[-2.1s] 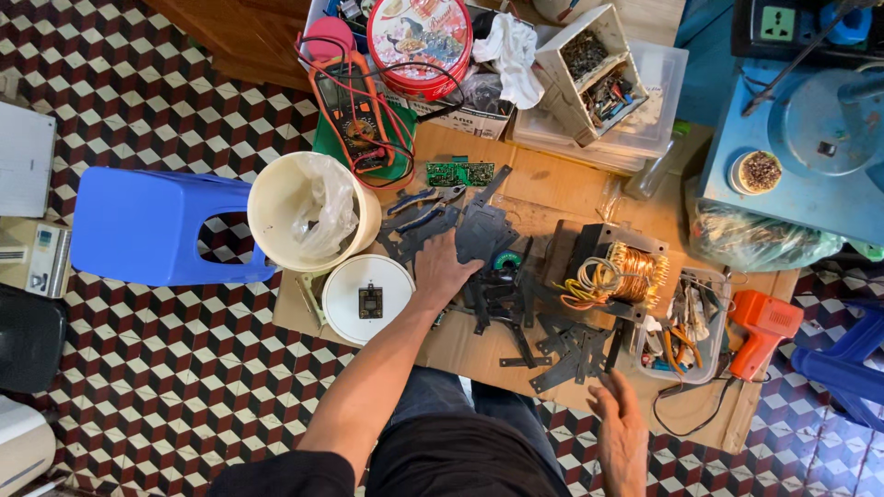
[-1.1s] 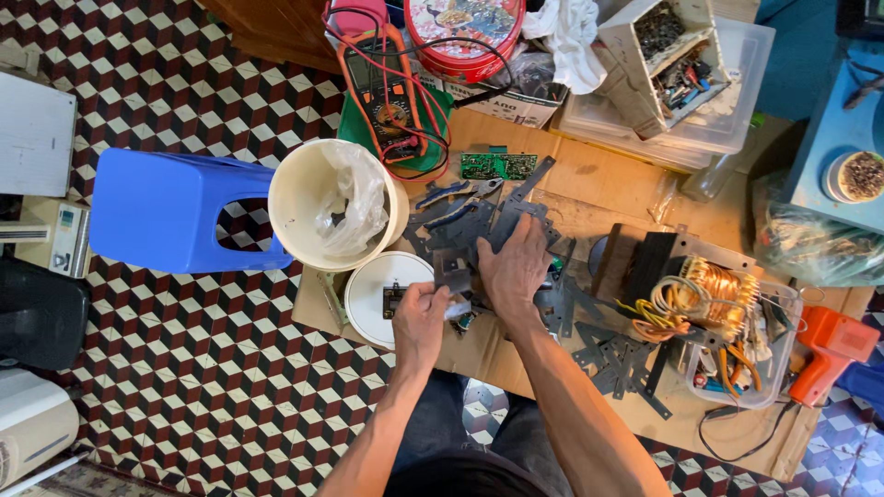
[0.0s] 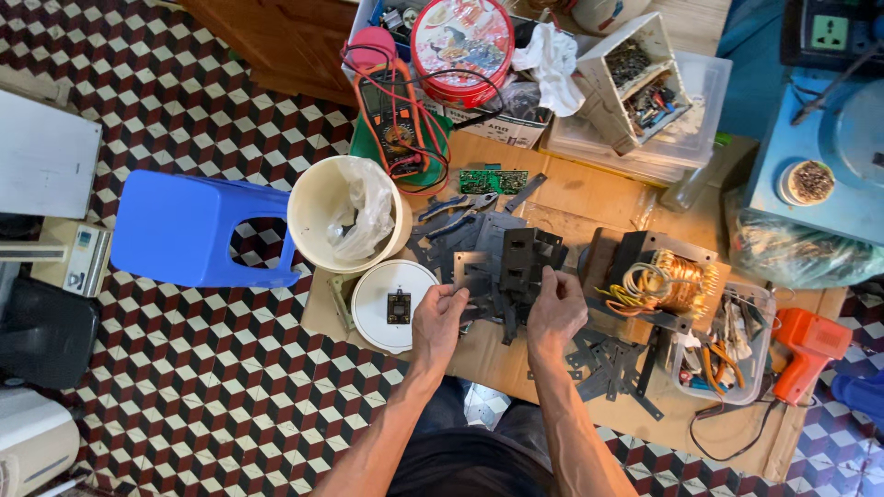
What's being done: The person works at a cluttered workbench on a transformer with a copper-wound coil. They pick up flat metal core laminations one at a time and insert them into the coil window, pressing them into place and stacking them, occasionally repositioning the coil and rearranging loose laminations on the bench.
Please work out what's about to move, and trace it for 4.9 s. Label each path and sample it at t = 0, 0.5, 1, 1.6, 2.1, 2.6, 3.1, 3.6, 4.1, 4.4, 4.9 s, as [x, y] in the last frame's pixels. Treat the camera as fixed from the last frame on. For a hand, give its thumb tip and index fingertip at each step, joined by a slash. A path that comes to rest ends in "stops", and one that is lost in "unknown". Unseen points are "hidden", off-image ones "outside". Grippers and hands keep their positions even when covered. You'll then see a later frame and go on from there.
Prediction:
E-shaped metal lamination: [472, 271] [494, 251] [606, 249] [611, 254] [606, 253] [610, 261] [613, 260] [619, 258] hidden hidden hidden
E-shaped metal lamination: [529, 260] [559, 326] [716, 399] [726, 313] [721, 303] [721, 304] [714, 303] hidden hidden hidden hidden
left hand: [463, 294]/[461, 294] [480, 272]/[481, 264] [584, 266]/[581, 265] [591, 274]/[586, 275] [589, 275]/[582, 277] [594, 282]/[587, 287] [597, 282]/[588, 285] [605, 278]/[601, 280] [618, 277]/[620, 273] [606, 294]/[614, 274] [608, 321]/[636, 294]
right hand: [548, 272]/[549, 280] [563, 354]/[572, 339] [755, 414]/[742, 409] [741, 337]/[741, 322] [743, 325]/[742, 313] [737, 316]/[736, 308] [730, 310]/[727, 304] [702, 325]/[713, 295] [700, 325]/[710, 293] [702, 336]/[707, 298] [701, 336]/[709, 294]

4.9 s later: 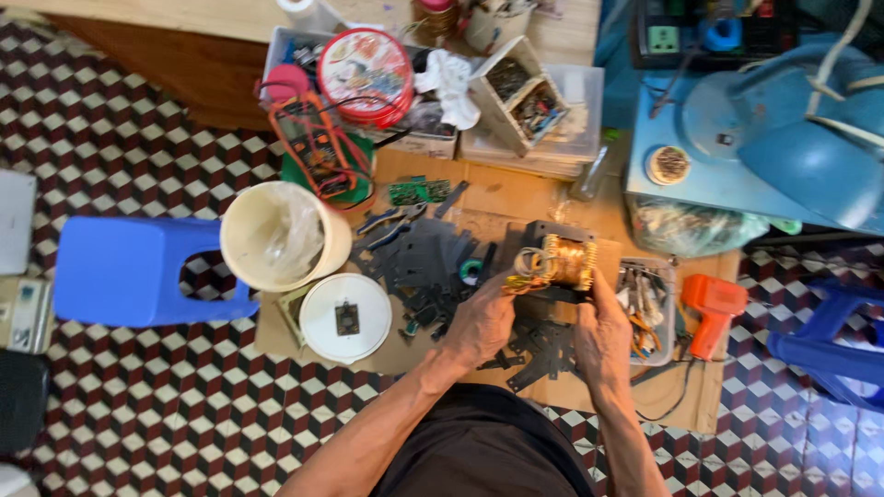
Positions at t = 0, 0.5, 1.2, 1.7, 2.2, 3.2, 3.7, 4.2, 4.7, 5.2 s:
E-shaped metal lamination: hidden [423, 253] [428, 307] [444, 313] [448, 259] [492, 259] [503, 257] [509, 253] [509, 249] [514, 248]
E-shaped metal lamination: hidden hidden hidden [494, 334] [570, 379] [609, 281] [603, 278] [602, 273] hidden hidden
left hand: [511, 301]/[529, 274] [415, 262]/[389, 253] [420, 299]/[417, 302] [429, 294]/[436, 293] [439, 248]/[434, 245] [479, 260]/[481, 253] [492, 258]/[491, 251] [500, 260]/[501, 256] [500, 257]/[502, 252] [506, 256]/[507, 253]
right hand: [588, 304]/[594, 268] [549, 380]/[557, 360] [458, 320]/[467, 310] [502, 339]/[498, 338] [585, 379]/[578, 373] [619, 281]/[619, 267] [609, 279]/[605, 268] [605, 274]/[599, 261] [585, 289]/[587, 255] [588, 291]/[589, 254]

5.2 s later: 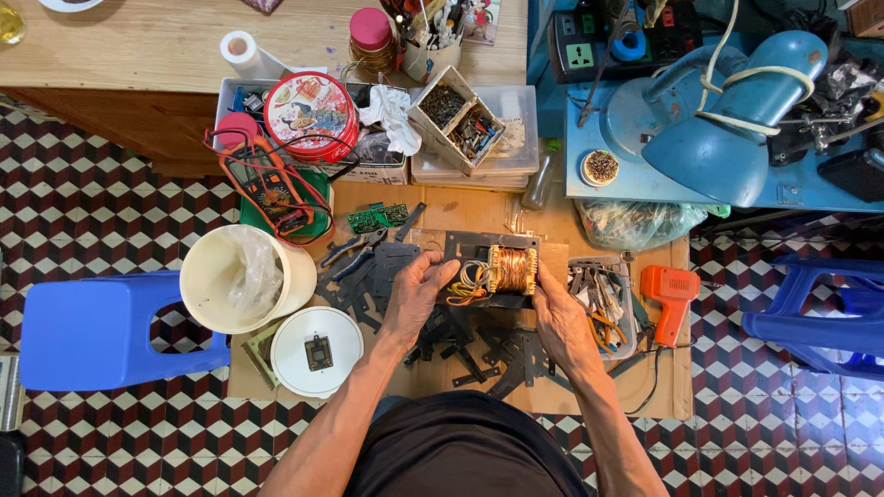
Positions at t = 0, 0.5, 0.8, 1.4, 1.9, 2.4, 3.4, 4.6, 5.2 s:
right hand: [537, 289]/[534, 254] [537, 291]/[535, 256] [505, 312]/[543, 262] [498, 305]/[511, 239] [499, 304]/[510, 239] [507, 302]/[510, 238] [531, 321]/[516, 246] [526, 311]/[562, 286] [524, 316]/[559, 286]

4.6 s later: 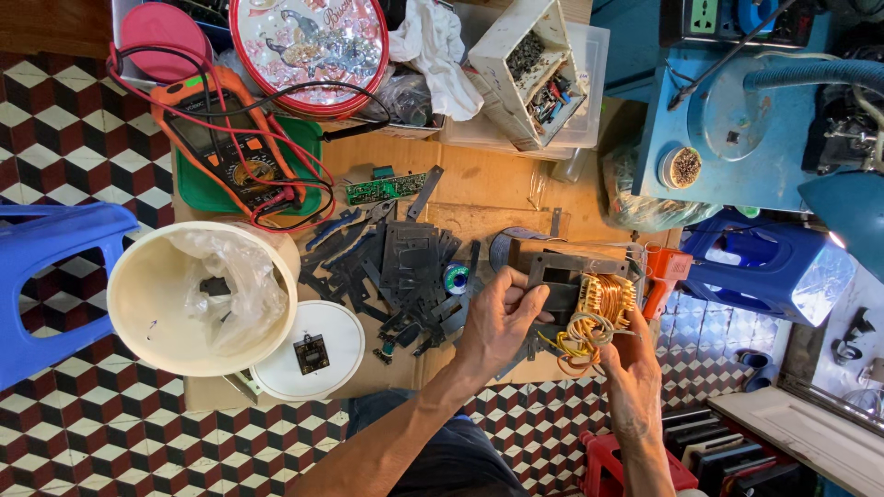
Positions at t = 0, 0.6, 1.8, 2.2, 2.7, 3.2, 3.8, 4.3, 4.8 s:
transformer with copper coil: [601, 300] [600, 297] [585, 290] [581, 289] [581, 287] [584, 286] [583, 287] [577, 280] [587, 281]
left hand: [544, 290]/[536, 295] [539, 289]/[534, 293] [536, 286]/[526, 290] [537, 286]/[526, 291] [535, 278]/[527, 280] [543, 279]/[527, 283] [544, 278]/[531, 283] [531, 298]/[521, 264] [555, 347]/[567, 303]
right hand: [599, 337]/[624, 302] [592, 340]/[620, 301] [608, 285]/[605, 289] [602, 285]/[601, 286] [605, 283]/[601, 286] [606, 281]/[603, 285] [605, 281]/[603, 284] [602, 277]/[600, 281] [608, 287]/[596, 279]

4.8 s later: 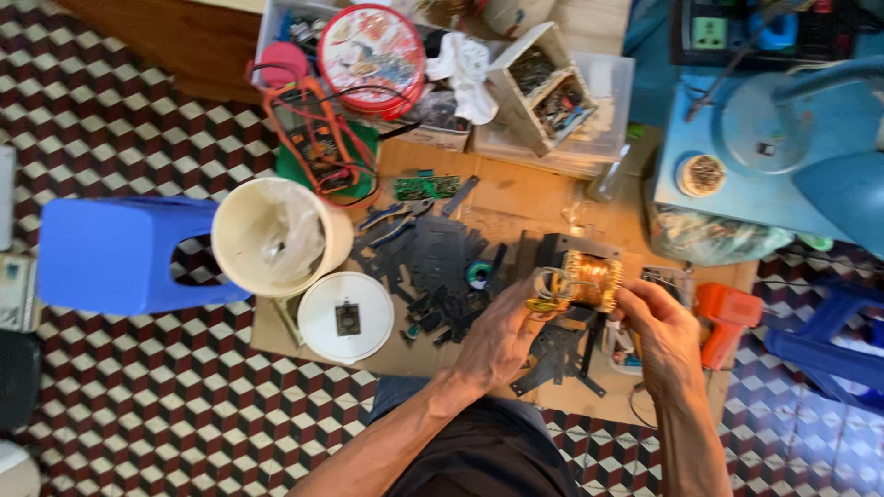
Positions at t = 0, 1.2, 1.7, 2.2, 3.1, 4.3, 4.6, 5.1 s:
E-shaped metal lamination: hidden [436, 253] [433, 314] [422, 296] [413, 244] [416, 426] [410, 389] [444, 369]
E-shaped metal lamination: hidden hidden [450, 266] [452, 261] [477, 277] [468, 388] [453, 393] [485, 376]
left hand: [538, 334]/[547, 283] [414, 270]/[411, 259] [421, 290]/[423, 279] [420, 274]/[420, 272] [401, 246]/[398, 249] [433, 406]/[446, 405] [397, 355]/[423, 382] [441, 374]/[446, 337]
right hand: [618, 295]/[610, 290] [474, 317]/[478, 307] [464, 276]/[454, 277] [456, 268]/[457, 275] [483, 288]/[486, 288] [467, 426]/[466, 400] [463, 404]/[462, 396] [491, 405]/[496, 402]

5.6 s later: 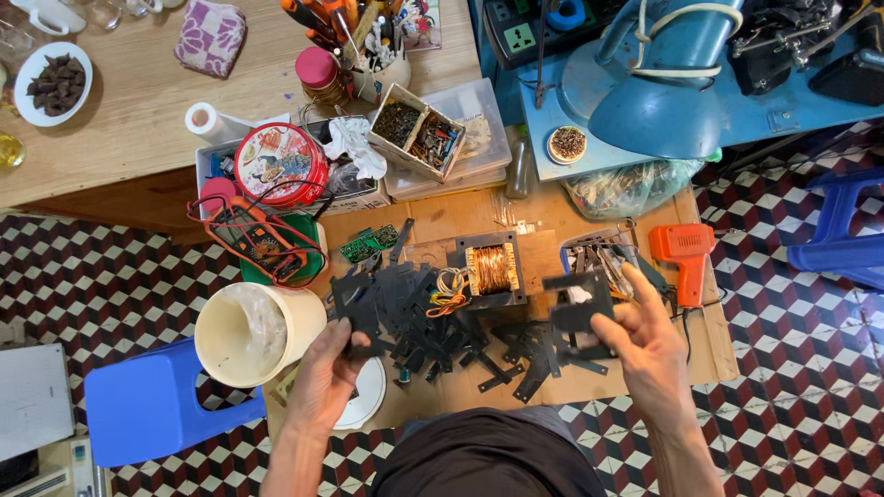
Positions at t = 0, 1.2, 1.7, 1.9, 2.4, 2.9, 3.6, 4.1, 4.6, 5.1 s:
E-shaped metal lamination: [358, 312] [418, 263] [413, 265] [415, 263] [408, 267] [427, 264] [437, 262] [449, 257] stops
E-shaped metal lamination: [581, 309] [529, 272] [527, 273] [526, 267] [518, 264] hidden hidden hidden hidden hidden
left hand: [345, 329]/[352, 325] [411, 289]/[426, 285] [411, 290]/[431, 286] [413, 289]/[430, 286] [409, 286]/[417, 282] [415, 279]/[428, 279] [419, 280]/[440, 286] [440, 275]/[452, 279] [440, 268]/[453, 275] [439, 263]/[451, 275]
right hand: [594, 320]/[612, 267] [539, 274]/[538, 248] [533, 271]/[531, 250] [527, 273]/[534, 252] [523, 274]/[526, 258] [530, 261]/[524, 259] [520, 221]/[538, 226] [526, 220]/[545, 227] stops

